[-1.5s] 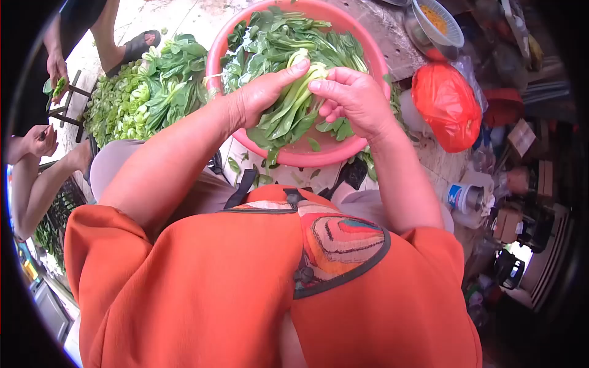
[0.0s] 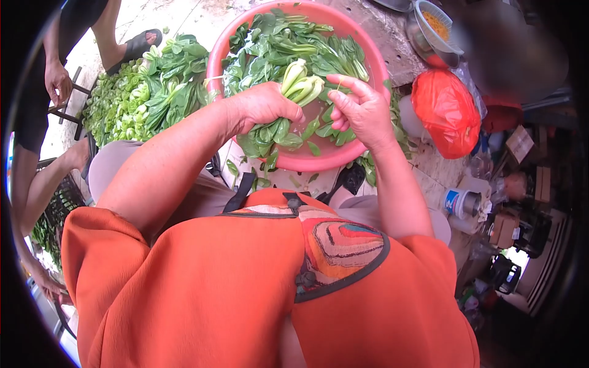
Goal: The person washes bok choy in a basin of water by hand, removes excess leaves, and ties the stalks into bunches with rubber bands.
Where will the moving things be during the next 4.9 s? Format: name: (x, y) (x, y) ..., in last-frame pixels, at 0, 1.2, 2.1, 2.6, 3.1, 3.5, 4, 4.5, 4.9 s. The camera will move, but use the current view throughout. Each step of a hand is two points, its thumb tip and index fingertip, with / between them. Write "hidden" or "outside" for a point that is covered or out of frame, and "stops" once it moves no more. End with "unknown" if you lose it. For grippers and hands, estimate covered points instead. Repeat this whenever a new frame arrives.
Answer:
bok choy bunch: (287, 103) (292, 67) (282, 102) (182, 111) hidden hidden hidden hidden hidden
bok choy bunch: hidden hidden hidden hidden hidden hidden (339, 111) (344, 98) (323, 93)
loose bok choy leaf: hidden (288, 140) (288, 140) (288, 140) (262, 128) (273, 142) (388, 142) hidden hidden
left hand: (305, 123)/(307, 113) (323, 69)/(319, 62) (279, 128)/(271, 103) (205, 48)/(197, 24) (236, 65)/(236, 45) (249, 74)/(249, 55) (263, 81)/(262, 59) unknown
right hand: (332, 96)/(329, 81) (398, 80)/(385, 79) (304, 117)/(303, 104) (275, 121)/(277, 104) (267, 133)/(266, 132) (280, 147)/(280, 143) (394, 151)/(393, 148) (323, 129)/(335, 113) (314, 116)/(315, 120)

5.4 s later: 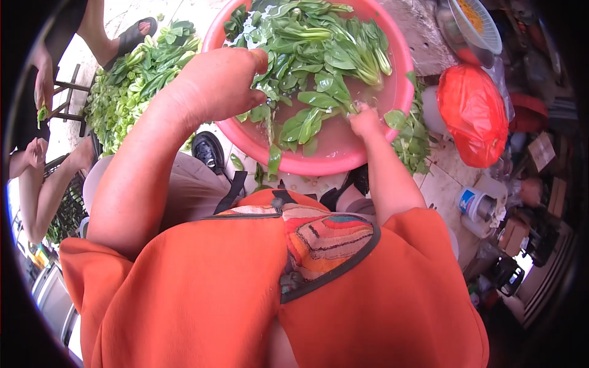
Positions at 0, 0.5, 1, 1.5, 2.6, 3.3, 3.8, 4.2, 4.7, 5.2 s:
bok choy bunch: (335, 98) (329, 99) (327, 143) (240, 224) (255, 216) (252, 157) (259, 84) (258, 56) (252, 140) (236, 212)
left hand: (254, 95)/(254, 69) (256, 101)/(259, 76) (277, 112)/(284, 83) (292, 143)/(304, 108) (327, 97)/(326, 107) (287, 71)/(323, 79) (291, 71)/(280, 46) (289, 35)/(282, 24) (313, 93)/(320, 65) (314, 116)/(317, 83)
right hand: (350, 113)/(360, 104) (338, 109)/(340, 108) (360, 103)/(358, 112) (322, 124)/(324, 108) (343, 109)/(336, 97) (394, 127)/(404, 108) (318, 121)/(326, 108) (336, 112)/(339, 104) (363, 117)/(364, 96) (329, 102)/(326, 69)

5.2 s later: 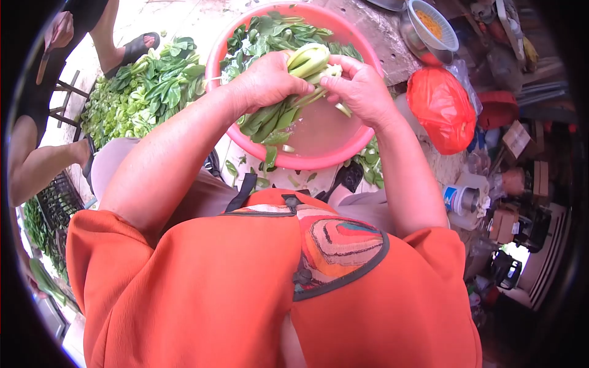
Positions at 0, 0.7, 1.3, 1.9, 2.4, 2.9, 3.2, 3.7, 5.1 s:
bok choy bunch: (290, 90) (299, 98) (338, 121) (330, 112) (319, 99) (300, 44) (292, 39) (289, 58) (294, 52)
left hand: (313, 91)/(313, 73) (325, 82)/(330, 78) (376, 124)/(373, 106) (376, 123)/(373, 98) (360, 111)/(359, 95) (338, 9)/(328, 26) outside/(318, 12) (321, 18)/(315, 29) (331, 39)/(321, 34)
right hand: (324, 81)/(319, 62) (398, 111)/(389, 86) (401, 103)/(383, 76) (376, 84)/(361, 66) (354, 53)/(356, 44) (353, 32)/(334, 25) (340, 33)/(332, 27) (385, 28)/(379, 29) (366, 74)/(367, 84)

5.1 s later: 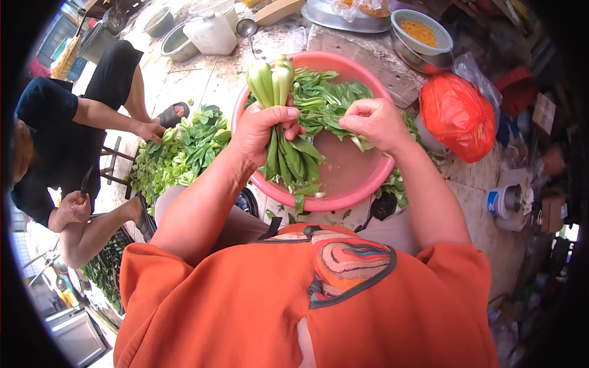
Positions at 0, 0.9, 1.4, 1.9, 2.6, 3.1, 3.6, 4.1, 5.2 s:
bok choy bunch: (282, 121) (305, 146) (290, 142) (213, 152) (213, 152) (213, 152) hidden hidden hidden
bok choy bunch: hidden hidden hidden hidden (319, 136) (336, 148) (322, 148) (292, 166) (277, 139)
left hand: (295, 110)/(291, 105) (309, 159)/(301, 141) (302, 157)/(306, 130) (206, 144)/(196, 118) (270, 157)/(275, 128) (264, 176)/(268, 147) (273, 120)/(275, 104) (302, 128)/(308, 148) (282, 122)/(280, 122)
right hand: (345, 122)/(350, 130) (321, 140)/(318, 138) (327, 137)/(320, 134) (377, 147)/(379, 146) (334, 153)/(338, 143) (353, 149)/(354, 143) (357, 139)/(349, 133) (323, 152)/(317, 154) (293, 163)/(292, 143)

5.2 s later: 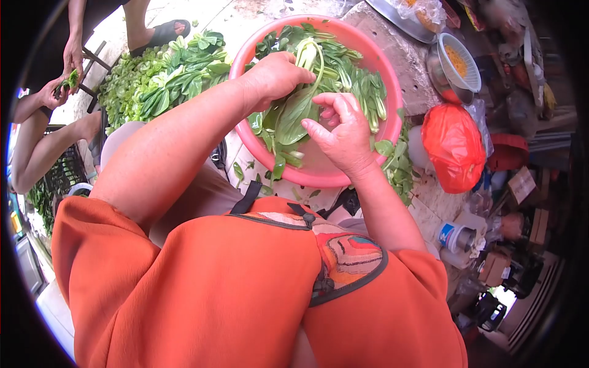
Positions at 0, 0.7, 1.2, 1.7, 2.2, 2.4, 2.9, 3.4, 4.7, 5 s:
bok choy bunch: (296, 92) (296, 108) (305, 110) (324, 79) (321, 71) (315, 78) (330, 118) (327, 138) (321, 126) (321, 123)
left hand: (313, 76)/(305, 76) (307, 107)/(304, 94) (305, 117)/(300, 109) (343, 95)/(339, 83) (337, 82)/(330, 71) (330, 87)/(328, 81) (319, 128)/(337, 109) (317, 148)/(327, 132) (336, 120)/(341, 115) (334, 124)/(340, 118)
right hand: (309, 125)/(318, 103) (337, 97)/(334, 94) (374, 137)/(373, 134) (367, 133)/(369, 124) (333, 139)/(337, 131) (348, 135)/(352, 131) (361, 133)/(363, 125) (378, 121)/(378, 123) (364, 117)/(359, 116) (362, 133)/(367, 133)

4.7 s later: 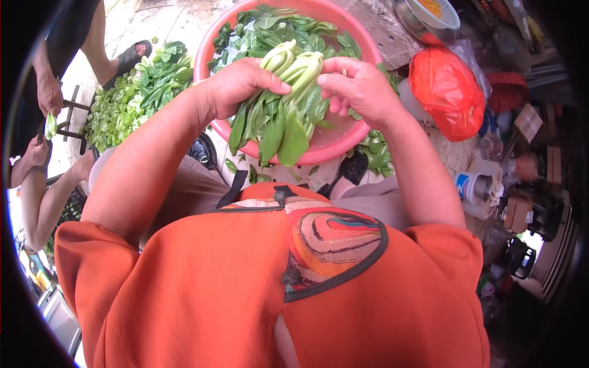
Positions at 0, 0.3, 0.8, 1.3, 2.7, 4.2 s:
bok choy bunch: (278, 101) (278, 98) (289, 101) (290, 100) (242, 41) (279, 86)
left hand: (289, 90)/(299, 83) (291, 95)/(300, 87) (305, 97)/(315, 91) (308, 89)/(316, 88) (254, 35)/(254, 38) (284, 108)/(296, 78)
right hand: (321, 78)/(318, 79) (325, 96)/(333, 95) (342, 95)/(343, 77) (323, 86)/(314, 72) (290, 115)/(304, 103) (307, 95)/(304, 106)

